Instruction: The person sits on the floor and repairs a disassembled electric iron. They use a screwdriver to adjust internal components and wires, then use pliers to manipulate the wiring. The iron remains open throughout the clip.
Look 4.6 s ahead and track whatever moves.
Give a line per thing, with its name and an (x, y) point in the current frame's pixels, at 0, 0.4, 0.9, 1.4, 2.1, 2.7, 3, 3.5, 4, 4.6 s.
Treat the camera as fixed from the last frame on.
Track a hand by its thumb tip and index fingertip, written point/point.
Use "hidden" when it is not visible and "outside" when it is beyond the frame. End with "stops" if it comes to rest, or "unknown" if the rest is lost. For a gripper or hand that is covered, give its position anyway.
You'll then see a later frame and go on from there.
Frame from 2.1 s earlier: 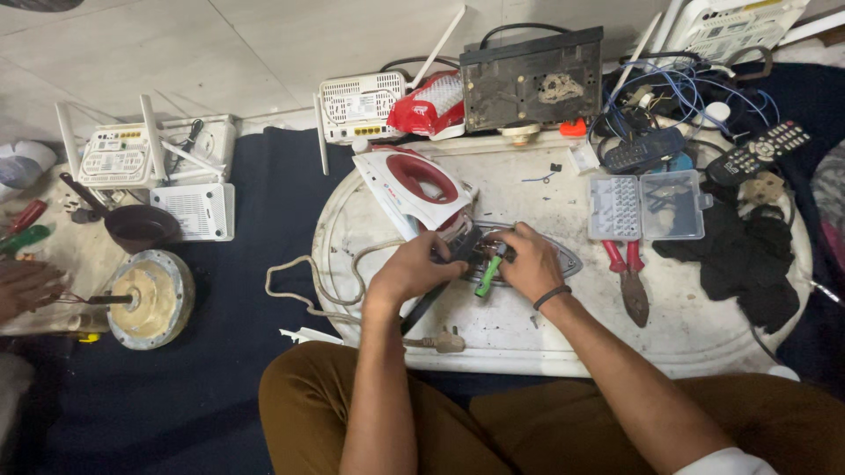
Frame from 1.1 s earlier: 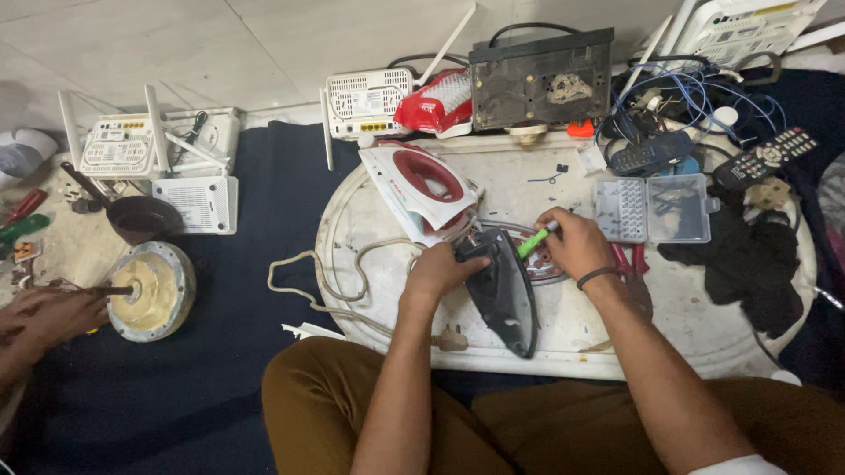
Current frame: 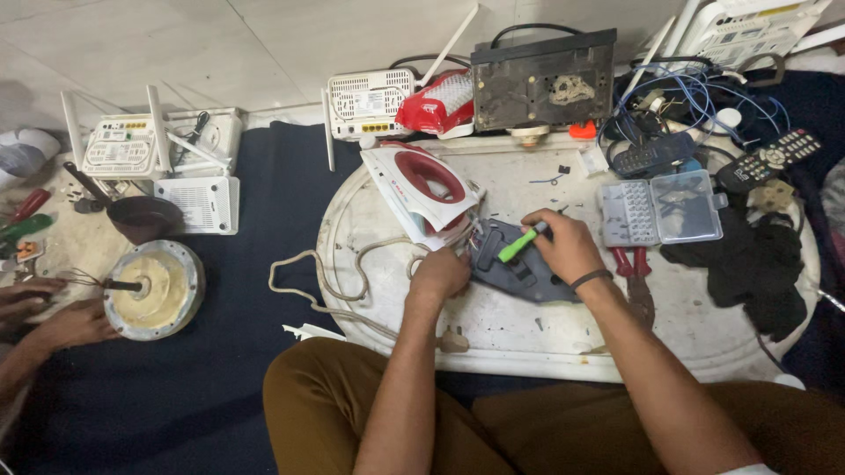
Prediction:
green-handled screwdriver: (520, 244) (515, 254) (510, 279) (526, 271) (564, 262) (589, 250) (601, 253) (572, 260) (587, 261) (596, 259)
dark plastic iron inner cover: (522, 265) (525, 266) (508, 257) (509, 255) (530, 224) (536, 219) (532, 224) (526, 255) (539, 252) (543, 249)
metal iron soleplate: hidden hidden hidden hidden (520, 253) (533, 248) (520, 252) (499, 275) stops
left hand: (468, 253)/(457, 280) (476, 252)/(464, 281) (473, 250)/(455, 263) (469, 245)/(470, 226) (481, 240)/(483, 216) (507, 243)/(471, 218) (517, 252)/(461, 224) (501, 270)/(449, 223) (510, 276)/(452, 217) (511, 270)/(453, 215)
right hand: (534, 237)/(528, 220) (516, 236)/(516, 219) (516, 287)/(505, 221) (516, 289)/(503, 217) (535, 240)/(535, 214) (553, 220)/(552, 203) (551, 237)/(541, 212) (538, 278)/(506, 232) (550, 292)/(516, 232) (555, 288)/(525, 228)

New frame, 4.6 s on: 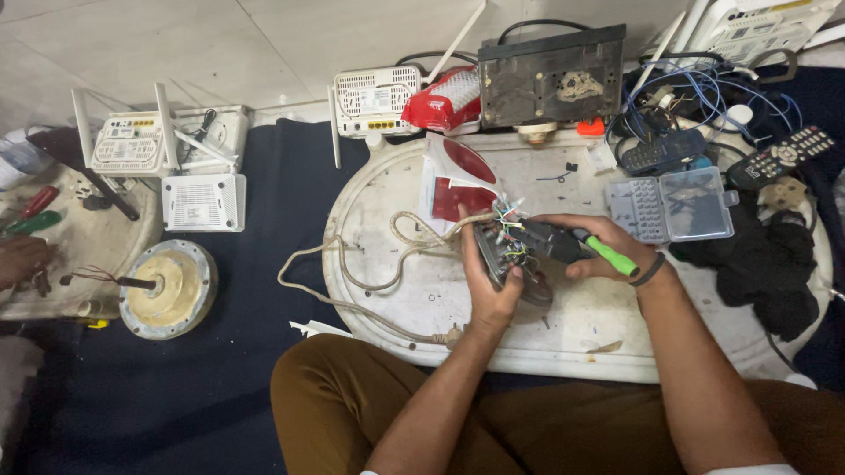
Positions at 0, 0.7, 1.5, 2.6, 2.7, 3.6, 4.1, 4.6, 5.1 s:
green-handled screwdriver: (609, 253) (588, 261) (585, 258) (571, 267) (569, 268) stops
metal iron soleplate: (515, 270) (505, 267) (511, 270) hidden hidden hidden hidden hidden (568, 233)
left hand: (523, 264)/(463, 209) (529, 260)/(454, 211) (518, 268)/(488, 210) (489, 227)/(486, 209) (489, 224)/(487, 207) (494, 219)/(494, 206) (498, 230)/(496, 206) (498, 230)/(493, 205) (492, 235)/(481, 213)
right hand: (567, 283)/(536, 222) (547, 278)/(528, 211) (544, 279)/(529, 208) (547, 274)/(533, 205) (546, 271)/(532, 206) (546, 273)/(524, 214) (546, 274)/(528, 214) (548, 275)/(533, 212) (540, 281)/(531, 210)

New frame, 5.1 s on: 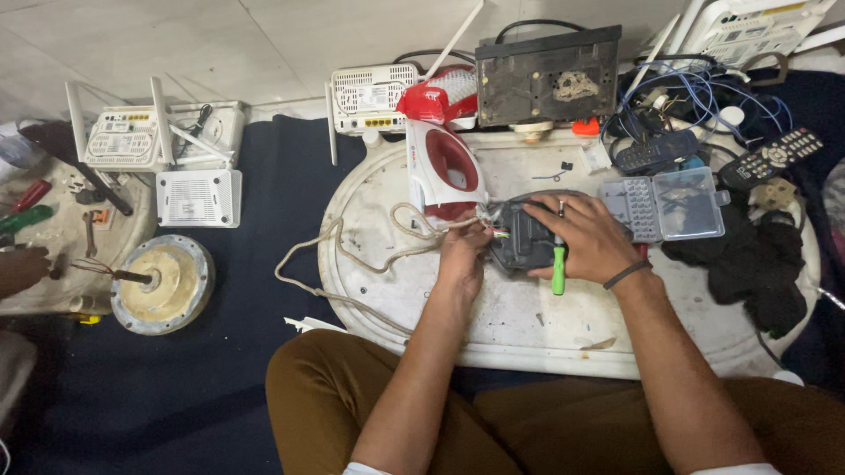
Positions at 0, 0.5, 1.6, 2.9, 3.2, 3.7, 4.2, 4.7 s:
green-handled screwdriver: (558, 268) (558, 267) (550, 274) (541, 306) (532, 268) (513, 268) (530, 254) (537, 249)
dark plastic iron inner cover: (539, 235) (537, 238) (504, 300) (484, 301) (489, 302) (499, 298) (512, 294) (515, 294)
left hand: (488, 233)/(478, 211) (491, 229)/(487, 213) (487, 240)/(490, 221) (462, 234)/(469, 225) (464, 237)/(466, 221) (475, 239)/(477, 220) (485, 239)/(482, 219) (496, 233)/(485, 212)
right hand: (535, 277)/(527, 207) (535, 284)/(527, 211) (523, 268)/(524, 253) (510, 309)/(499, 297) (511, 260)/(509, 244) (510, 245)/(506, 235) (524, 241)/(514, 229) (520, 234)/(517, 228)

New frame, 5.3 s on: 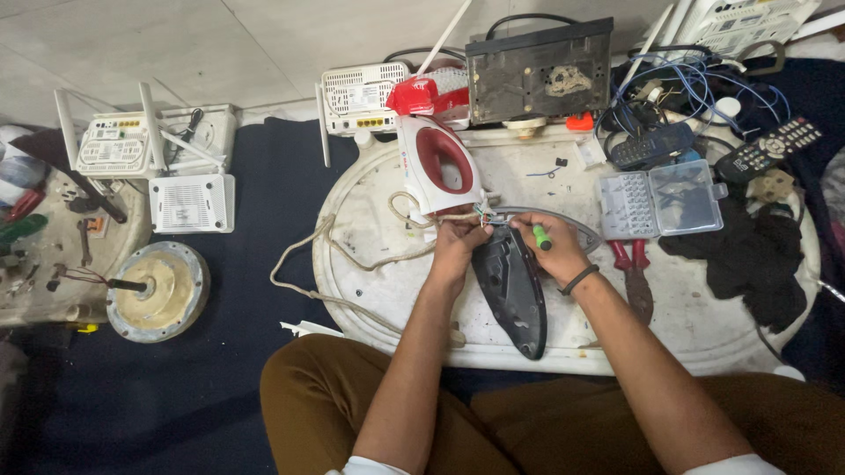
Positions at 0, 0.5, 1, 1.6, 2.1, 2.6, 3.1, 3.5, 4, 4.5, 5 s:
green-handled screwdriver: (541, 236) (542, 231) (526, 236) (518, 248) (524, 242) (526, 251) (552, 225) (526, 258) (515, 262) (523, 264) (536, 253)
dark plastic iron inner cover: (512, 290) (504, 295) (504, 295) (502, 298) (502, 298) (489, 301) stops
left hand: (491, 231)/(489, 219) (489, 231)/(479, 211) (498, 234)/(493, 225) (490, 238)/(484, 216) (483, 232)/(474, 208) (474, 232)/(476, 213) (471, 234)/(474, 215) (474, 234)/(481, 222) (473, 233)/(480, 223) (476, 231)/(481, 219) (484, 229)/(487, 220)
right hand: (514, 226)/(511, 224) (515, 232)/(511, 232) (507, 234)/(505, 234) (505, 241)/(507, 238) (514, 233)/(511, 233) (530, 255)/(507, 237) (545, 232)/(531, 224) (520, 250)/(517, 241) (516, 252)/(515, 244) (510, 245)/(511, 241) (516, 241)/(515, 243)

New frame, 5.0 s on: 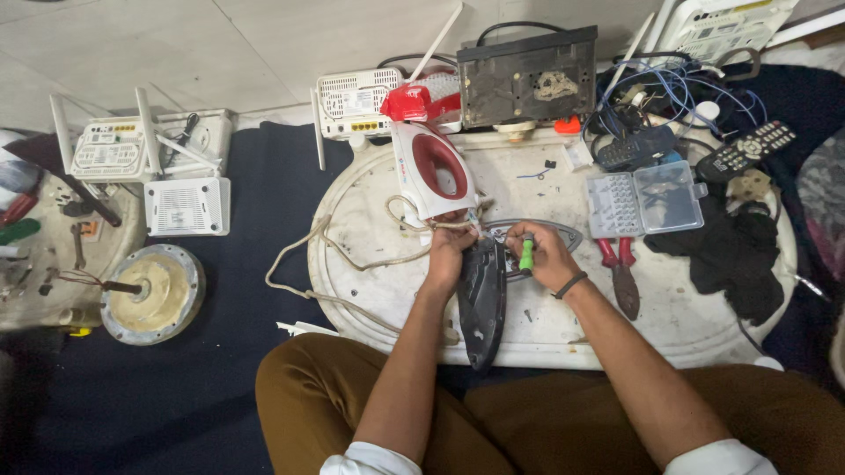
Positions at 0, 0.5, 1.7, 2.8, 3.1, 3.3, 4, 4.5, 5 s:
green-handled screwdriver: (527, 253) (522, 251) (561, 218) (558, 221) (558, 222) (558, 222) (564, 220) (506, 225) (494, 221)
left hand: (476, 230)/(479, 221) (478, 227)/(472, 223) (505, 253)/(465, 221) (497, 247)/(465, 218) (496, 248)/(465, 216) (497, 246)/(465, 218) (482, 228)/(471, 228) (462, 239)/(465, 222) (459, 239)/(465, 223)
right hand: (507, 241)/(507, 244) (507, 242)/(510, 242) (520, 229)/(519, 230) (520, 234)/(519, 236) (520, 234)/(517, 234) (520, 234)/(517, 235) (522, 232)/(521, 234) (499, 236)/(505, 231) (492, 237)/(497, 229)

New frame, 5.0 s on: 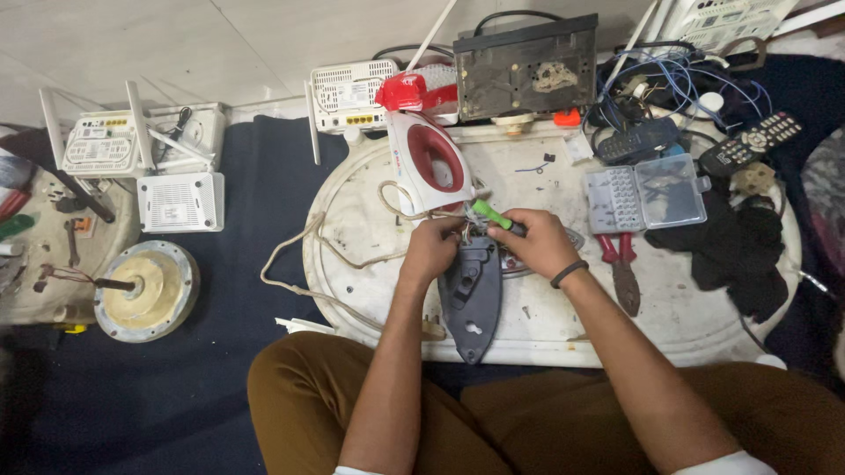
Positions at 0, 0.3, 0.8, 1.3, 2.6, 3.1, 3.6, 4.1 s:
green-handled screwdriver: (494, 216) (489, 214) (498, 207) (485, 217) (475, 234) (510, 210) (517, 237) (517, 214)
left hand: (458, 235)/(464, 218) (461, 239)/(465, 223) (462, 239)/(467, 222) (461, 238)/(467, 223) (469, 244)/(473, 236) (479, 220)/(474, 234) (472, 231)/(474, 228) (475, 224)/(475, 225)
right hand: (492, 233)/(497, 225) (483, 237)/(484, 236) (492, 229)/(492, 226) (478, 237)/(480, 234) (478, 248)/(483, 234) (502, 231)/(504, 227) (510, 254)/(516, 267) (504, 236)/(511, 248)

